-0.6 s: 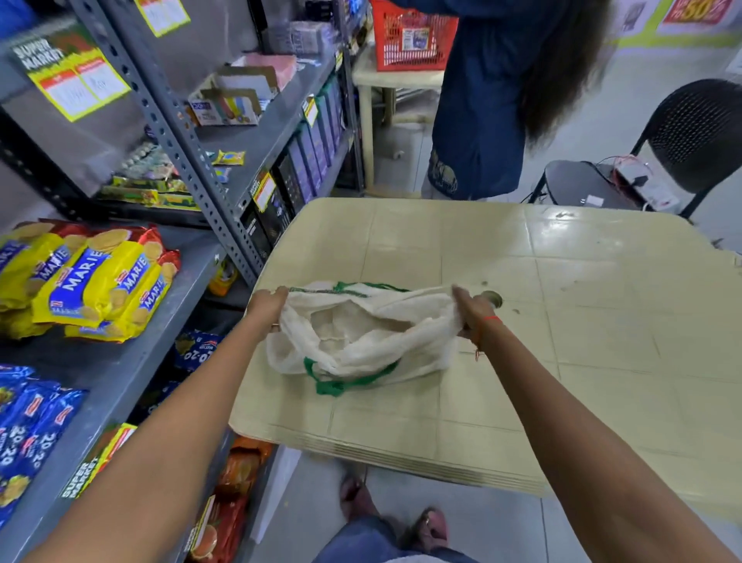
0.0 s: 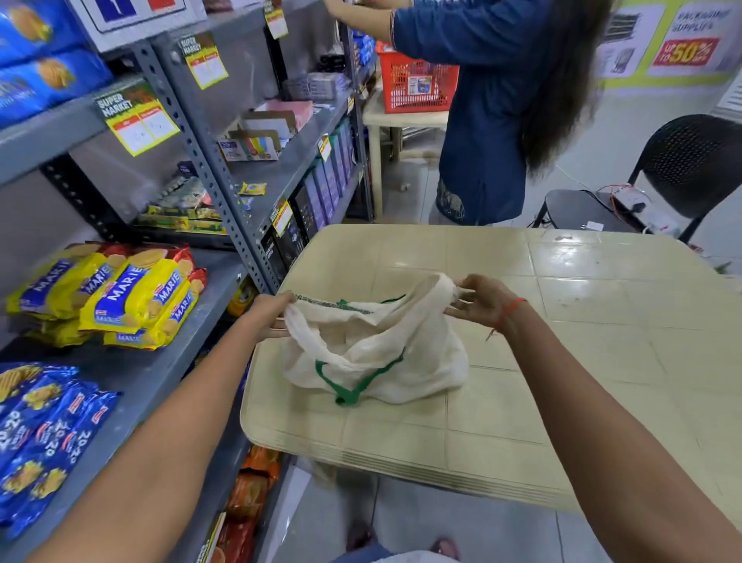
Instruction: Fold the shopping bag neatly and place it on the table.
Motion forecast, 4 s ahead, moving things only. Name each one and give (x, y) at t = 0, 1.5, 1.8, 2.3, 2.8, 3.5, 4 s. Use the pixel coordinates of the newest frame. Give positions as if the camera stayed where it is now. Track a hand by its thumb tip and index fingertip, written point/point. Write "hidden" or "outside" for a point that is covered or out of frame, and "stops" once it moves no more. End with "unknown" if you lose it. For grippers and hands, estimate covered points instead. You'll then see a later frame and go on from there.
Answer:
white cloth shopping bag with green handles: (373, 346) (397, 302) (386, 216) (372, 248) (375, 366) (381, 341) (399, 349)
left hand: (297, 302)/(294, 306) (260, 207)/(256, 201) (227, 116)/(240, 100) (238, 278)/(242, 282) (264, 386)/(274, 392) (316, 341)/(303, 320) (341, 414)/(329, 406)
right hand: (454, 289)/(451, 288) (521, 213)/(520, 202) (570, 101)/(560, 77) (507, 233)/(495, 236) (515, 354)/(514, 363) (384, 358)/(404, 337) (445, 347)/(432, 329)

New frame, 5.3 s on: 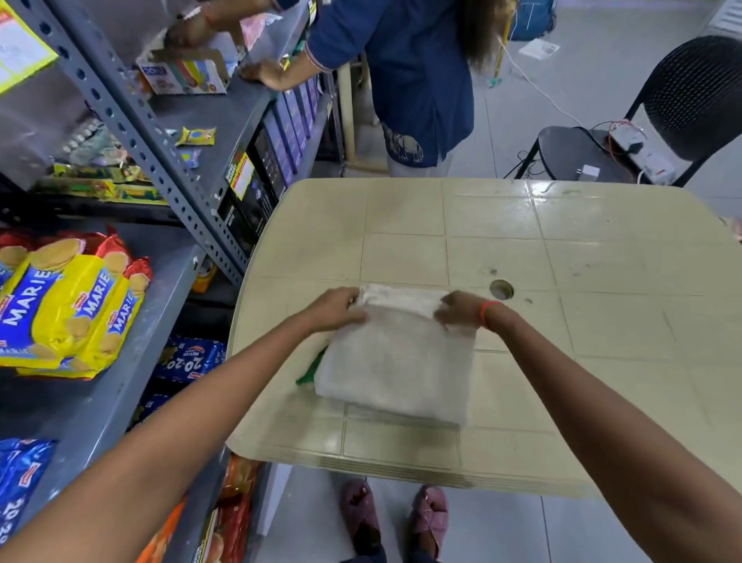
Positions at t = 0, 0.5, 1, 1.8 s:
white cloth shopping bag with green handles: (399, 355) (405, 335) (397, 386) (392, 366)
left hand: (367, 318)/(362, 310) (376, 399)/(367, 357) (369, 365)/(357, 376) (398, 385)/(393, 348)
right hand: (438, 314)/(442, 319) (405, 410)/(415, 361) (424, 375)/(434, 387) (403, 370)/(408, 342)

